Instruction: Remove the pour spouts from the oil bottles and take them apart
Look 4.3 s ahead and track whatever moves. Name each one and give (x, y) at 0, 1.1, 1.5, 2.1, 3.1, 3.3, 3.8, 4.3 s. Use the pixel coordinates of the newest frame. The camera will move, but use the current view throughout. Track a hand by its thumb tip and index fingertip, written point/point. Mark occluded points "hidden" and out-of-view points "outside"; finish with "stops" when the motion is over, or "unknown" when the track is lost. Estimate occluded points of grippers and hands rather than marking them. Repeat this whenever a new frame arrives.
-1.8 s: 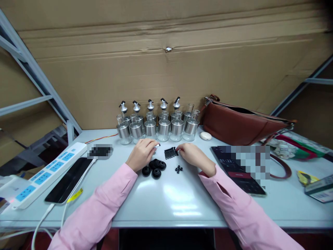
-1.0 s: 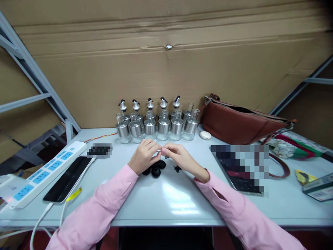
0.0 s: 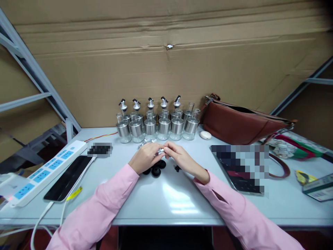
small black spout cap: hidden hidden hidden (172, 154) (176, 162) hidden hidden hidden
right hand: (164, 147)/(166, 154) (165, 144)/(168, 152) (166, 144)/(168, 152) (170, 159)/(177, 158) (172, 167)/(179, 166) (172, 165)/(177, 165) (174, 170)/(177, 168) (176, 175)/(178, 169)

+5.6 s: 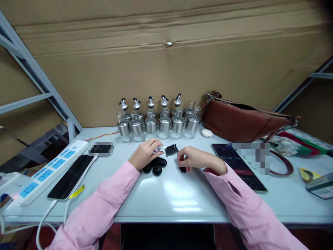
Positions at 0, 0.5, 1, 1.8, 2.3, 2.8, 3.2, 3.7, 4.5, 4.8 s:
silver pour spout body: (160, 148) (160, 148) (160, 148) (164, 153) (165, 152) (163, 152) (163, 152) (159, 153) (155, 150) (154, 150)
black rubber spout stopper: hidden hidden hidden (167, 156) (168, 154) (167, 155) (166, 153) (165, 153) (162, 150) (161, 151)
small black spout cap: (184, 159) (183, 159) (181, 166) hidden hidden hidden hidden hidden hidden hidden
left hand: (163, 153)/(162, 146) (164, 153)/(162, 146) (164, 153)/(163, 146) (167, 157)/(169, 150) (165, 154)/(170, 143) (169, 158)/(169, 148) (169, 156)/(169, 146) (165, 159)/(170, 148) (162, 159)/(163, 147) (162, 157)/(162, 148)
right hand: (178, 166)/(181, 166) (179, 166)/(180, 167) (181, 173)/(181, 166) (166, 151)/(168, 157) (166, 149)/(167, 156) (165, 149)/(165, 150) (165, 149)/(167, 153) (163, 154)/(167, 157) (163, 156)/(160, 151) (164, 157)/(159, 152)

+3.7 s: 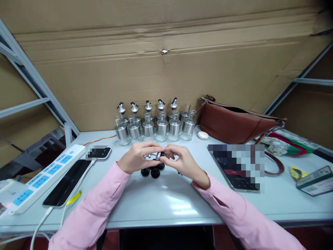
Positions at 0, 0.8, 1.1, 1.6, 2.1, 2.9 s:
silver pour spout body: (157, 156) (153, 152) (152, 152) (158, 153) (154, 149) (148, 143)
black rubber spout stopper: (162, 156) (159, 153) (158, 153) (162, 153) (160, 148) (168, 143)
left hand: (162, 161)/(166, 151) (160, 162)/(160, 150) (160, 160)/(159, 150) (162, 155)/(165, 147) (159, 155)/(161, 144) (148, 145)/(148, 137)
right hand: (160, 157)/(164, 159) (161, 159)/(157, 154) (161, 159)/(156, 155) (161, 151)/(159, 153) (160, 153)/(160, 150) (169, 146)/(168, 141)

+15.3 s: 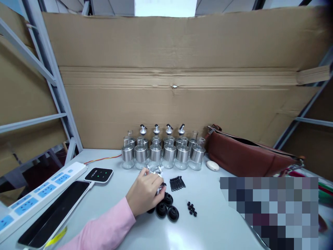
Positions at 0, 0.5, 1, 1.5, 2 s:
silver pour spout with black stopper: (160, 187) (163, 192) (165, 190) (168, 191) (171, 191)
black spout lever: (164, 185) (167, 190) (167, 189) (172, 190) (174, 191)
left hand: (164, 185)/(163, 186) (164, 189)/(167, 191) (165, 188)/(166, 193) (169, 193)/(172, 189) (165, 192)/(171, 200)

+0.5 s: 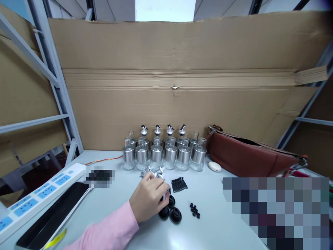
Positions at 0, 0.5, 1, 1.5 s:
silver pour spout with black stopper: (165, 192) (167, 190) (170, 192) (173, 191)
left hand: (166, 189)/(169, 191) (167, 188)/(168, 193) (171, 193)/(174, 189) (167, 192)/(173, 200)

